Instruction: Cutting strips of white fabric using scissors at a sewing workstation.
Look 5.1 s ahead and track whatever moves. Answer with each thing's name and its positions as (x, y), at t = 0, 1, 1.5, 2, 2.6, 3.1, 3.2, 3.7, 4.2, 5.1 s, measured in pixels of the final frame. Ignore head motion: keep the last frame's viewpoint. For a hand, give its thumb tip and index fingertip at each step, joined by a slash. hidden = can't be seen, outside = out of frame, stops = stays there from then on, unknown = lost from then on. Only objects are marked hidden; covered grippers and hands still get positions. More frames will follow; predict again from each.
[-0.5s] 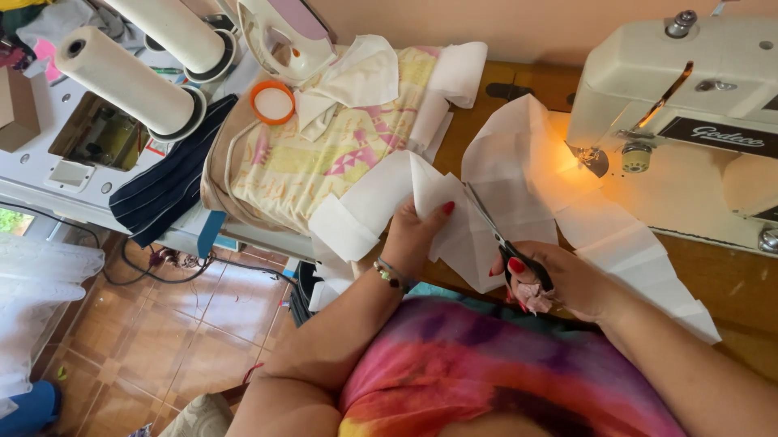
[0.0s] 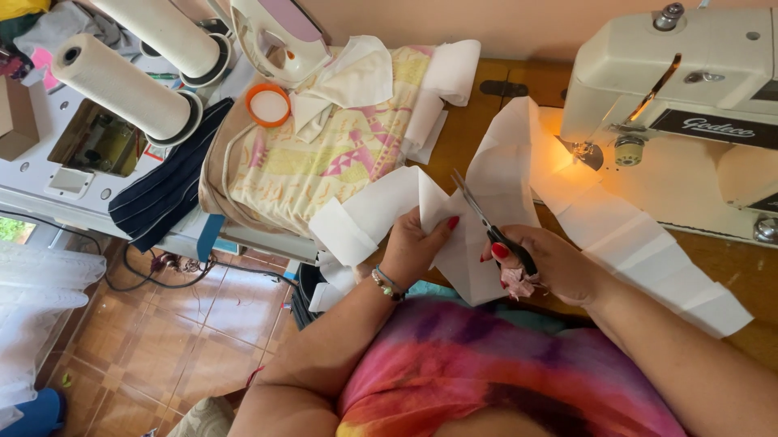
black-handled scissors: (491, 231) (557, 233) (544, 224) (537, 218) (527, 219) (522, 224) (520, 225) (498, 223) (489, 243) (593, 229)
long white fabric strip: (498, 182) (517, 153) (487, 160) (477, 162) (469, 165) (458, 163) (453, 165) (445, 179) (422, 192) (465, 187)
left hand: (459, 221)/(453, 216) (523, 211)/(494, 198) (469, 187)/(476, 210) (454, 188)/(465, 206) (443, 193)/(458, 208) (434, 194)/(449, 208) (429, 194)/(443, 209) (411, 214)/(426, 229) (397, 227)/(412, 248) (501, 261)/(513, 229)
right hand: (491, 250)/(490, 264) (554, 245)/(547, 262) (559, 212)/(543, 265) (546, 229)/(529, 253) (530, 231)/(516, 246) (524, 233)/(519, 261) (521, 236)/(518, 263) (492, 244)/(494, 260) (484, 273)/(491, 278) (587, 271)/(569, 253)

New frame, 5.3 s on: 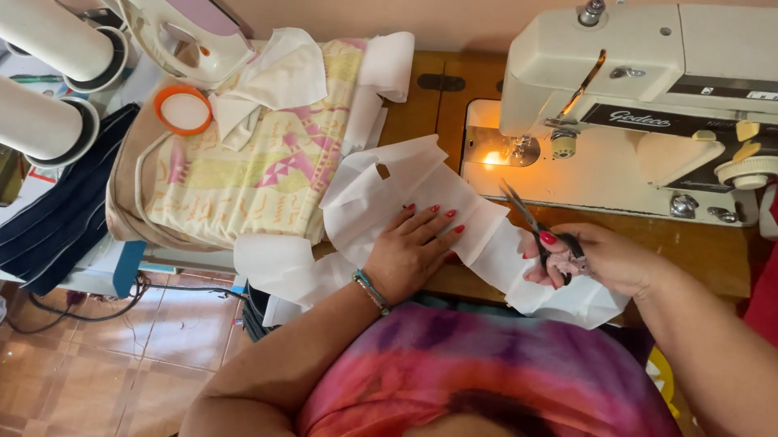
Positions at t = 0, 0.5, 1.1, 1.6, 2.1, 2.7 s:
black-handled scissors: (536, 227) (524, 228) (521, 217) (578, 204) (582, 225) (590, 273)
long white fabric strip: (413, 188) (423, 184) (422, 184) (416, 190) (416, 189) (361, 223)
left hand: (454, 251)/(460, 230) (442, 238)/(455, 228) (443, 239)/(456, 226) (438, 241)/(447, 231) (416, 250)/(431, 231) (343, 299)/(343, 276)
right hand: (545, 237)/(528, 256) (535, 228)/(519, 257) (525, 218)/(521, 241) (595, 225)/(605, 198) unknown

